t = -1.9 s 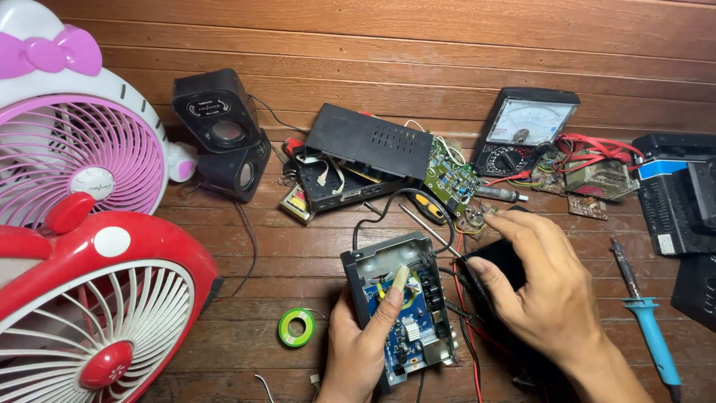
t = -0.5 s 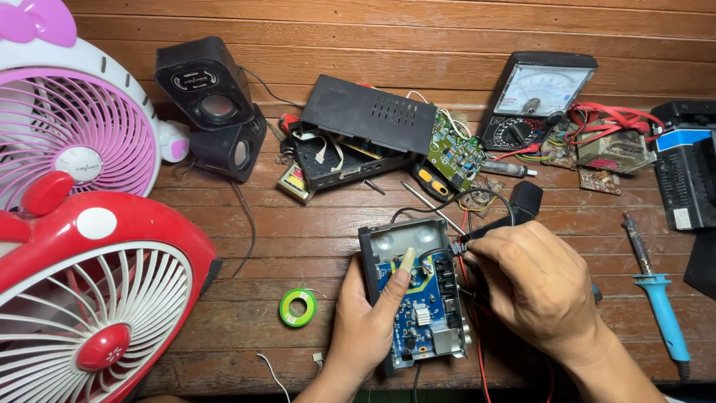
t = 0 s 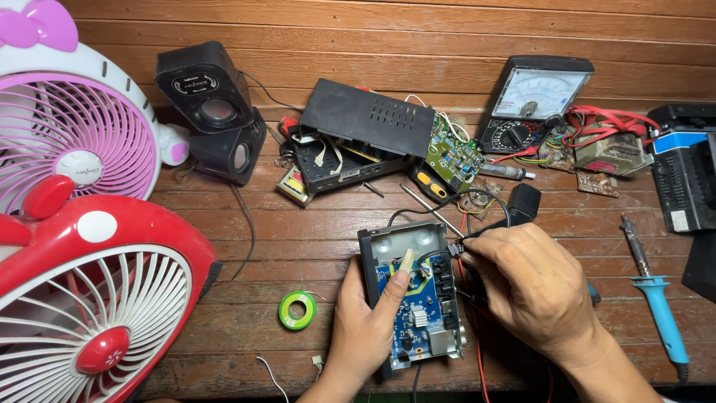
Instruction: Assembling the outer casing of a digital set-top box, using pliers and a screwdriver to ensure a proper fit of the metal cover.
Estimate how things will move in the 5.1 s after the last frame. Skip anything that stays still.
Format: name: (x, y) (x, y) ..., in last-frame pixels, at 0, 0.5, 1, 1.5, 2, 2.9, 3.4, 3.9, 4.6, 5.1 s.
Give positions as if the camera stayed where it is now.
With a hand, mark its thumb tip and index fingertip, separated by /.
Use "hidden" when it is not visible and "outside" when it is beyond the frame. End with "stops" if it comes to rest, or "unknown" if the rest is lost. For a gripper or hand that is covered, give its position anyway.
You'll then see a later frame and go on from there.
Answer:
set-top box chassis with blue circuit board: (414, 297) (413, 295) (414, 291) (417, 286) (421, 284) (420, 299) (417, 293) (416, 288) (415, 299) (416, 297)
black power cord: (483, 191) (481, 192) (478, 193) (474, 195) (469, 199) (479, 194) (483, 197) (479, 196) (459, 208) (450, 220)
left hand: (403, 271)/(397, 253) (406, 273)/(397, 254) (410, 276)/(399, 258) (417, 280)/(394, 275) (420, 282)/(391, 276) (412, 279)/(404, 256) (409, 279)/(399, 254) (409, 286)/(392, 260) (415, 283)/(401, 256) (420, 288)/(401, 260)
right hand: (469, 254)/(472, 245) (470, 253)/(464, 242) (473, 252)/(466, 249) (481, 253)/(475, 253) (487, 252)/(479, 252) (481, 252)/(475, 249) (482, 257)/(477, 251) (482, 259)/(479, 252) (474, 261)/(470, 254) (478, 263)/(476, 270)

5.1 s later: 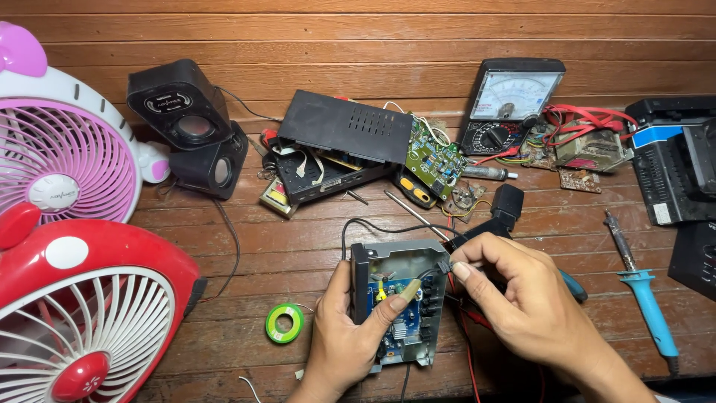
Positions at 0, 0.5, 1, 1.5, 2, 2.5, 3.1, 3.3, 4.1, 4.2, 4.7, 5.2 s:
set-top box chassis with blue circuit board: (401, 305) (400, 312) (402, 319) (399, 315) (391, 315) (370, 288) (392, 285) (369, 273) (368, 289) (366, 290) (359, 287) (354, 284)
black vented metal cover: (490, 275) (490, 275) (490, 275) (490, 275) (490, 275) (496, 274) (495, 270) (426, 286) (393, 278) (391, 278) (381, 266) (376, 250)
black power cord: (431, 225) (346, 231) (431, 220) (430, 221) (415, 193) (383, 161) (377, 159) (365, 174) (370, 169) (371, 170) (365, 156) (346, 147)
left hand: (403, 295)/(385, 267) (400, 293)/(390, 270) (399, 289)/(395, 266) (398, 291)/(390, 267) (381, 273)/(385, 255) (350, 259)/(344, 236) (336, 273)/(337, 244) (350, 285)/(340, 256) (350, 282)/(353, 246) (348, 278)/(351, 244) (332, 260)/(330, 232) (310, 242)/(311, 213)
right hand: (460, 267)/(459, 274) (456, 268)/(459, 281) (457, 265)/(456, 272) (454, 265)/(454, 270) (467, 252)/(457, 213) (480, 324)/(519, 251) (470, 327)/(523, 226) (412, 336)/(450, 252) (390, 334)/(411, 241) (389, 335)/(409, 240) (397, 337)/(418, 222) (422, 276)/(421, 226)

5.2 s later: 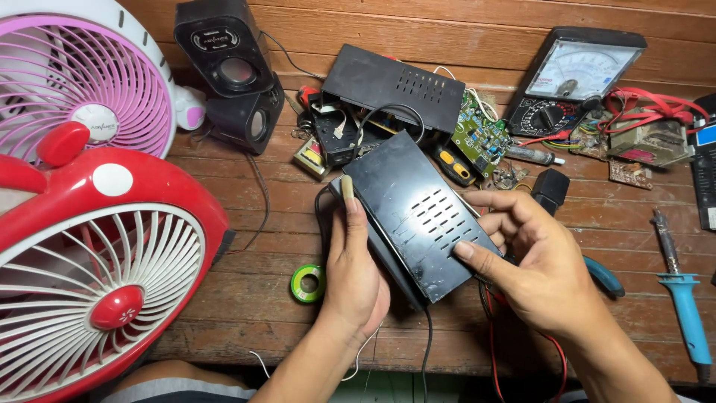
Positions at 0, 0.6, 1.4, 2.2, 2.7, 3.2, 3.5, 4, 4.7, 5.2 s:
set-top box chassis with blue circuit board: (386, 252) (386, 261) (390, 258) (393, 252) (432, 264) (445, 257) (447, 257) (449, 261) (446, 275) (443, 277)
black vented metal cover: (421, 216) (417, 227) (411, 224) (425, 223) (465, 274) (482, 278) (483, 278) (480, 280) (467, 285) (449, 277)
black power cord: (394, 107) (401, 112) (392, 103) (416, 97) (474, 179) (493, 200) (485, 201) (479, 203) (473, 198) (460, 165)
left hand: (347, 203)/(346, 175) (344, 203)/(351, 179) (354, 216)/(349, 186) (380, 220)/(371, 187) (429, 247)/(428, 234) (441, 269)/(437, 243) (450, 275)/(440, 235) (449, 279)/(443, 233) (474, 303)/(440, 240) (428, 234)/(403, 201)
right hand: (459, 251)/(464, 200) (452, 265)/(448, 206) (431, 286)/(462, 210) (494, 256)/(489, 228) (514, 260)/(517, 194) (474, 266)/(496, 230) (478, 265)/(500, 230) (474, 266)/(492, 233) (460, 249)/(478, 223) (484, 261)/(520, 191)

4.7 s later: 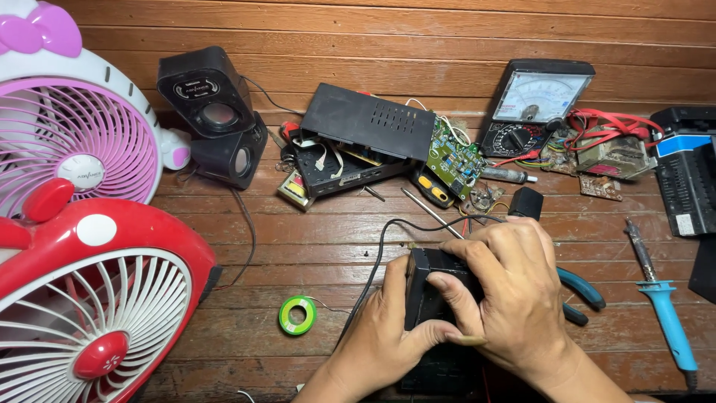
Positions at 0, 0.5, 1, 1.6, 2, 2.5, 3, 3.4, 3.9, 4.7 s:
set-top box chassis with blue circuit board: (425, 302) (424, 303) (380, 249) (380, 256) (384, 258) (396, 254) (382, 252) stops
black vented metal cover: (445, 311) (430, 303) (369, 258) (366, 278) (370, 276) (405, 234) (388, 235) (388, 232) (390, 234) (381, 245)
black power cord: (447, 224) (433, 193) (331, 134) (294, 186) (292, 174) (348, 129) (336, 132) (333, 132) (337, 133) (331, 138)
left hand: (455, 328)/(420, 266) (406, 263)/(383, 229) (308, 254)/(289, 231) (281, 240)/(304, 227) (277, 244)/(306, 230) (312, 236)/(327, 221) (296, 236)/(309, 223) (295, 237)/(309, 221) (300, 233)/(309, 219) (291, 243)/(307, 215)
right hand: (434, 277)/(452, 249) (459, 287)/(486, 218) (414, 316)/(430, 278) (421, 311)/(431, 265) (430, 301)/(446, 245) (465, 262)/(470, 231) (444, 274)/(463, 242) (451, 264)/(451, 241) (463, 257)/(454, 239) (436, 280)/(443, 250)

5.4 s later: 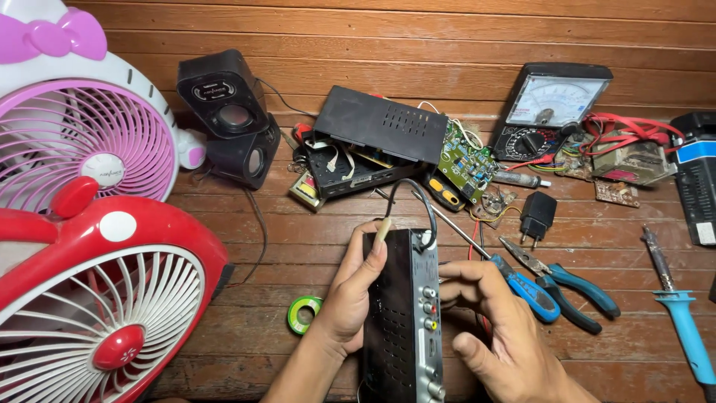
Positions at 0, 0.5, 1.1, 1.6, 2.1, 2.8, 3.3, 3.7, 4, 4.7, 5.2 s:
set-top box chassis with blue circuit board: (412, 316) (415, 326) (412, 320) (411, 320) (404, 276) (425, 258) (418, 247) (411, 246) (383, 265) (377, 259) (320, 233)
black vented metal cover: (389, 316) (411, 326) (412, 320) (411, 320) (400, 276) (427, 256) (420, 245) (413, 243) (364, 276) (360, 268) (299, 242)
black power cord: (407, 180) (453, 205) (458, 207) (456, 198) (402, 168) (417, 145) (405, 141) (391, 127) (301, 177) (298, 160) (218, 153)
left hand: (383, 241)/(387, 234) (413, 259)/(410, 246) (411, 258)/(402, 244) (408, 256)/(400, 241) (369, 244)/(355, 218) (429, 264)/(414, 232) (389, 241)/(404, 221) (394, 246)/(387, 208) (331, 242)/(347, 211) (330, 229)/(346, 203) (278, 217)/(331, 208)
right hand: (459, 339)/(438, 271) (473, 272)/(469, 269) (478, 268)/(498, 237) (481, 263)/(497, 232) (435, 310)/(434, 267) (471, 257)/(449, 237) (515, 269)/(467, 221) (455, 286)/(454, 238) (389, 349)/(421, 271) (403, 343)/(409, 264) (441, 272)/(442, 242)

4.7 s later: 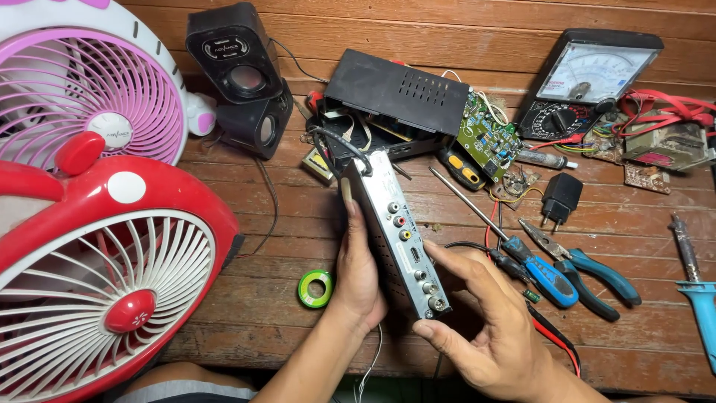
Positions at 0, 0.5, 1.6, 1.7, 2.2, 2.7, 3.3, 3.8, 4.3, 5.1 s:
set-top box chassis with blue circuit board: (396, 237) (336, 208) (365, 217) (368, 217) (377, 223) (378, 226) (382, 225) (374, 225) (375, 223) (374, 217)
black vented metal cover: (378, 246) (315, 217) (349, 229) (351, 229) (360, 237) (363, 240) (367, 238) (357, 239) (361, 239) (361, 229)
black power cord: (315, 130) (232, 118) (269, 132) (273, 132) (283, 138) (288, 139) (292, 140) (274, 141) (277, 144) (273, 136)
left hand: (348, 205)/(363, 178) (294, 189)/(348, 183) (316, 181)/(350, 182) (317, 180)/(345, 176) (324, 191)/(331, 177) (327, 197)/(332, 179) (329, 198)/(326, 175) (322, 203)/(346, 190) (322, 204)/(335, 183) (318, 203)/(319, 184)
right hand: (422, 325)/(431, 244) (463, 255)/(465, 223) (429, 235)/(439, 231) (431, 235)/(440, 232) (474, 216)/(473, 207) (464, 227)/(462, 212) (466, 231)/(458, 221) (454, 231)/(455, 218) (453, 263)/(447, 265) (445, 278)/(459, 253)

